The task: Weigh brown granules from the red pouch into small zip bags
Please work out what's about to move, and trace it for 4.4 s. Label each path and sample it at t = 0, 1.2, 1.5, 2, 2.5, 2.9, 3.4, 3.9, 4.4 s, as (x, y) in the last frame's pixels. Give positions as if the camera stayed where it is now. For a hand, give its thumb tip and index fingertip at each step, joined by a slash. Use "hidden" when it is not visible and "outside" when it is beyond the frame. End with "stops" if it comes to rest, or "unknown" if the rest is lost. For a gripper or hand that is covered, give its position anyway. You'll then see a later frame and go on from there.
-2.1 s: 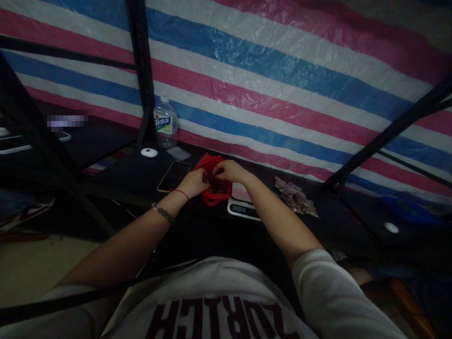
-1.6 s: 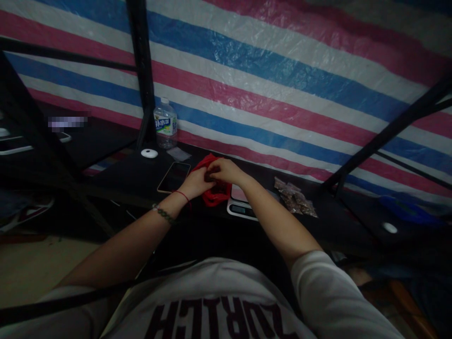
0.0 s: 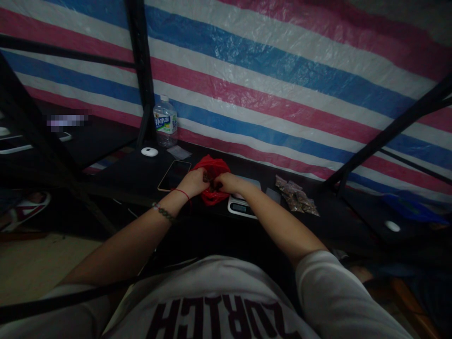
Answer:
left hand: (209, 183)/(208, 179) (209, 179)/(206, 172) (208, 177)/(206, 173) (207, 177)/(205, 172) stops
right hand: (221, 189)/(214, 190) (216, 190)/(210, 190) (214, 191)/(208, 190) (210, 193)/(205, 191) (208, 196)/(201, 192) (207, 195)/(200, 192) (209, 188)/(204, 188) (205, 192)/(199, 191) (211, 190)/(205, 188)

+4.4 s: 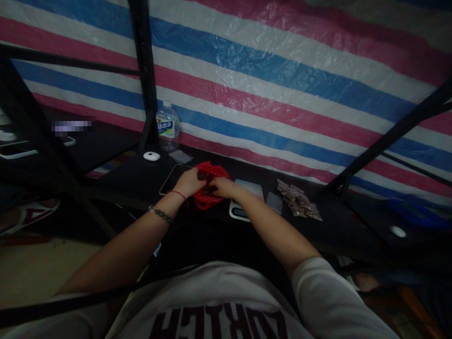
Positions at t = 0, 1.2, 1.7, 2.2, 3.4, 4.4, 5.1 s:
small clear measuring cup: (201, 175) (209, 180) (207, 175) (207, 177) (206, 179) (260, 192) (258, 192)
small clear zip bag: (274, 202) (274, 202) (274, 202) (274, 202) (274, 202) (279, 200) (280, 176)
left hand: (207, 181)/(203, 175) (212, 188)/(211, 181) (212, 181)/(210, 173) (209, 181)/(209, 177) (209, 184)/(209, 179) (262, 196)/(262, 178) (274, 189)/(266, 187)
right hand: (212, 194)/(206, 192) (214, 179)/(211, 177) (221, 187)/(214, 186) (219, 190)/(213, 190) (221, 184)/(217, 181) (280, 206)/(275, 206) (272, 183)/(266, 183)

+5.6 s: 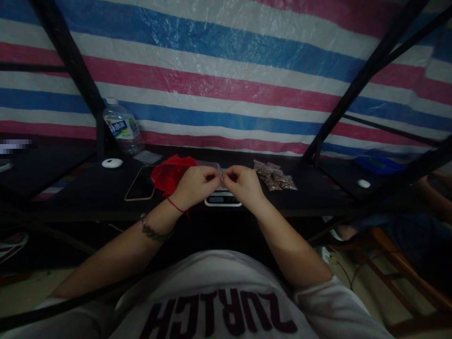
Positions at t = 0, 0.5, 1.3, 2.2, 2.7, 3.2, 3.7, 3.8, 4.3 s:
small clear zip bag: (220, 175) (214, 175) (200, 180) (174, 198) (178, 198) (176, 195) stops
left hand: (218, 178)/(216, 186) (214, 180)/(212, 187) (208, 192)/(208, 170) (183, 210)/(185, 198) (186, 208)/(187, 199) stops
right hand: (225, 177)/(223, 180) (225, 181)/(215, 174) (202, 184)/(197, 175) (194, 188)/(189, 190) (188, 187)/(187, 188) (220, 162)/(217, 162) (231, 169)/(227, 170) stops

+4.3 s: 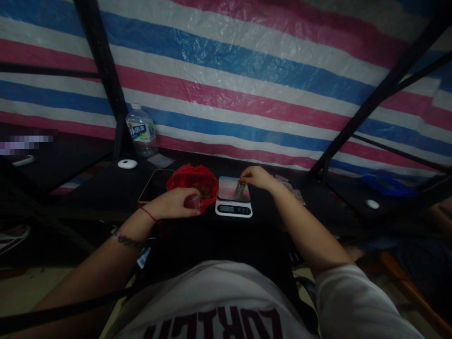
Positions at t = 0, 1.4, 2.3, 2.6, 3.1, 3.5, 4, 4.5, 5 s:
small clear measuring cup: (240, 188) (240, 188) (240, 188) (240, 188) (240, 188) (240, 188) (240, 188) (240, 182) (222, 175)
small clear zip bag: (193, 202) (190, 196) (190, 197) (189, 196) (196, 193) (225, 185) (220, 186) (214, 183) (210, 180)
left hand: (200, 212)/(200, 203) (198, 206)/(199, 197) (197, 206)/(197, 198) (196, 206)/(197, 198) (204, 202)/(205, 189) (233, 191)/(233, 174) (227, 194)/(224, 177) (222, 191)/(218, 179) (220, 189)/(215, 177)
right hand: (243, 180)/(240, 182) (243, 185)/(240, 184) (238, 180)/(236, 180) (238, 181)/(237, 182) (247, 172)/(241, 169) (228, 181)/(223, 185) (240, 181)/(242, 174) (234, 187)/(235, 180) (222, 183)/(221, 172)

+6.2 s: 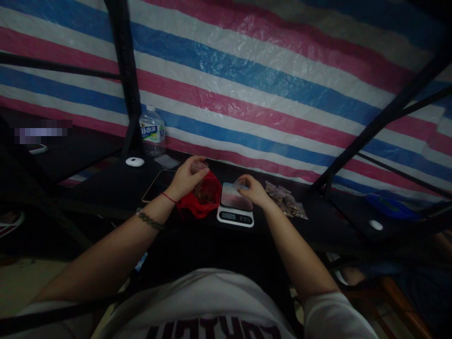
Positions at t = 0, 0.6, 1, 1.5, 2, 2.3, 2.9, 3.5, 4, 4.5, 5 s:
red plastic pouch: (200, 196) (197, 190) (193, 173) (197, 190) (191, 187) (195, 188) (200, 184) stops
small clear zip bag: (198, 167) (192, 211) hidden hidden hidden hidden hidden hidden hidden hidden hidden
left hand: (208, 170)/(205, 161) (195, 215)/(205, 208) (180, 198)/(182, 202) (183, 214)/(183, 219) (180, 215)/(182, 218) (185, 212)/(186, 214) (194, 203)/(196, 205) (193, 203)/(196, 201) (192, 203)/(195, 201) (191, 206)/(195, 206) (191, 206)/(195, 206)
right hand: (239, 190)/(236, 179) (215, 186)/(211, 184) (212, 168)/(206, 161) (216, 183)/(213, 182) (189, 203)/(186, 200) (196, 198)/(191, 198) (208, 186)/(203, 184) (241, 187)/(237, 185) (240, 187)/(237, 188) (201, 194)/(194, 192) (201, 191)/(197, 192)

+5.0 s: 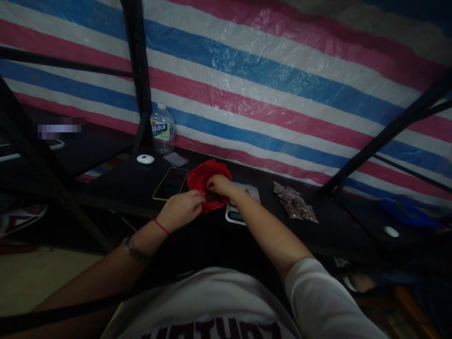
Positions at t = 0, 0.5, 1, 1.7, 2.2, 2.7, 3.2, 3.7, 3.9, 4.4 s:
right hand: (209, 189)/(206, 190) (213, 198)/(208, 193) (215, 195)/(209, 195) (218, 190)/(211, 189) (252, 184)/(245, 183) (253, 190)/(246, 187) (223, 195)/(219, 190) (220, 198)/(216, 194) stops

